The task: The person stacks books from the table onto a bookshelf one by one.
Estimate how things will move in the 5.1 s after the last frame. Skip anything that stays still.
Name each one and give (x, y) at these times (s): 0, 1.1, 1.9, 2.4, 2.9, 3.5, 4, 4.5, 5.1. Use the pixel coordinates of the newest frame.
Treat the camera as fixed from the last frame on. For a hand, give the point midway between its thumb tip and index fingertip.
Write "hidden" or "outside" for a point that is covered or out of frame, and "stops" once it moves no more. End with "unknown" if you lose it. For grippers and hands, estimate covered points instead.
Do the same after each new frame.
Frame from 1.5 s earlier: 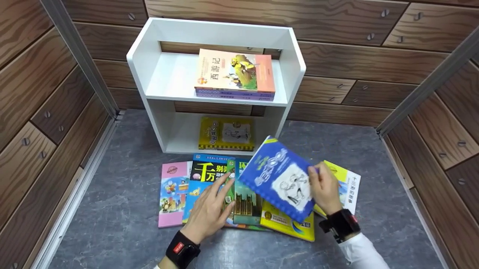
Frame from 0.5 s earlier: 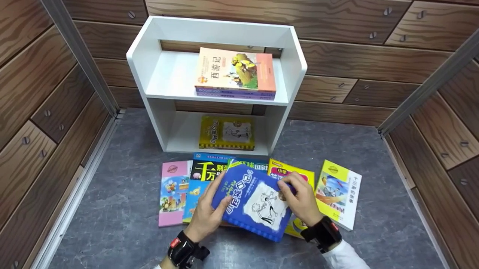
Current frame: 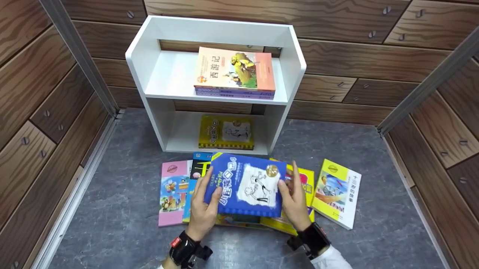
blue book with cartoon sketch: (245, 185) (235, 168) (230, 149) (227, 143) (227, 138) (227, 132) stops
left hand: (224, 180) (219, 173) (220, 156) (215, 151) (213, 147) stops
right hand: (292, 173) (265, 175) (256, 158) (254, 153) (255, 149) (259, 148) stops

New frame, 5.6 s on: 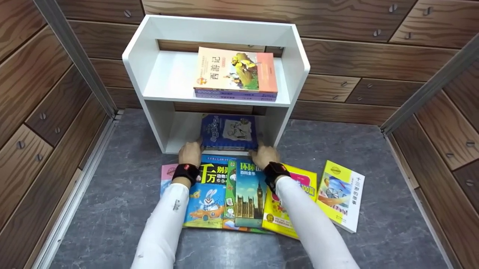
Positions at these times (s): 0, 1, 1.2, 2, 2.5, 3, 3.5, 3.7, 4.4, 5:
yellow and white book with Ferris wheel: (339, 195) (339, 195) (339, 195) (339, 195) (340, 194) (340, 194) (343, 192) (342, 190) (327, 179) (285, 192)
left hand: (212, 148) (213, 160) (219, 162) (247, 203) (250, 210) (248, 209) (246, 209) (247, 208) (246, 203) (247, 188)
right hand: (261, 147) (268, 158) (277, 163) (352, 194) (351, 201) (344, 207) (358, 197) (365, 193) (347, 181) (310, 191)

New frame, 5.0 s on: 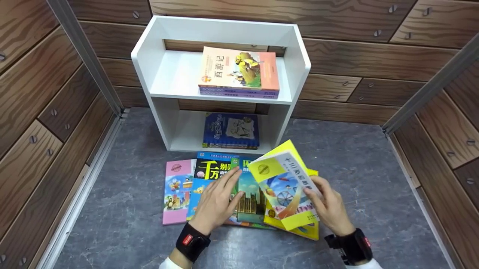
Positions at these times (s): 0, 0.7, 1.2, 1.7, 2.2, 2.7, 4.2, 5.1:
yellow and white book with Ferris wheel: (286, 187) (268, 201) (264, 195) (261, 176) (256, 163) (255, 133) (242, 82) (240, 71)
left hand: (249, 184) (255, 180) (250, 177) (230, 165) (227, 161) (227, 149) (218, 94) (214, 85)
right hand: (311, 186) (288, 199) (299, 188) (304, 182) (299, 175) (297, 152) (282, 97) (282, 90)

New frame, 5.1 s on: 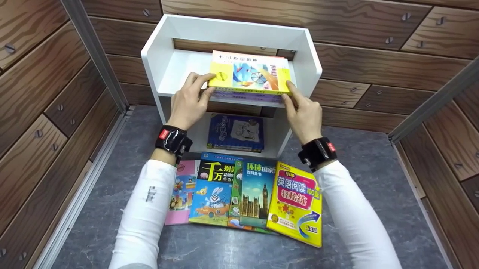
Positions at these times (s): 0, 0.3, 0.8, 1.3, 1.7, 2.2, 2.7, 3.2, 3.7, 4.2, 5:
left hand: (223, 87) (222, 86) (221, 84) (220, 85) (218, 89) (221, 118) (235, 166) (246, 196) stops
right hand: (290, 94) (291, 92) (291, 92) (291, 92) (298, 98) (300, 123) (310, 158) (308, 183) (305, 186) (305, 184) (317, 171)

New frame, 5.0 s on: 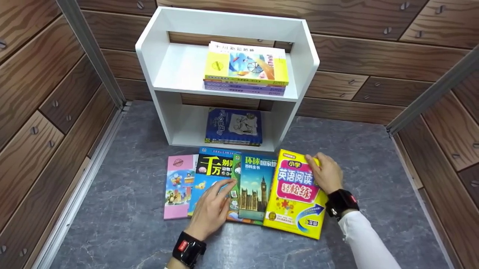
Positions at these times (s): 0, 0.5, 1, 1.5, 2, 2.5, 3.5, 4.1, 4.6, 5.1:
yellow English workbook with pink title panel: (296, 193) (292, 196) (275, 199) (267, 200) (261, 181) (251, 165) (241, 163) (239, 141) (237, 134) (237, 129)
left hand: (241, 192) (244, 183) (265, 176) (259, 180) (240, 174) (220, 169) (217, 167) (220, 152) (220, 144) (222, 142)
right hand: (315, 164) (302, 168) (280, 177) (285, 165) (312, 162) (295, 170) (277, 172) (269, 156) (266, 148) (266, 146)

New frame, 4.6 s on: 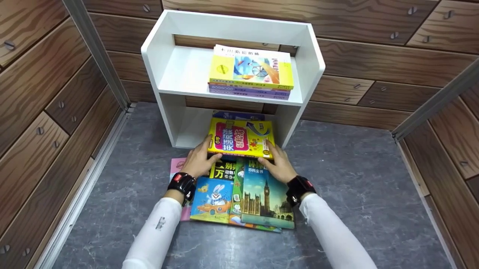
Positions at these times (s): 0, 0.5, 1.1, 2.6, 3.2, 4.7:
yellow English workbook with pink title panel: (240, 137) (241, 133) (240, 130) (240, 124) stops
left hand: (224, 147) (225, 145) (224, 142) (222, 138) (220, 140) (238, 182)
right hand: (270, 152) (269, 150) (268, 147) (270, 143) (272, 145) (287, 172)

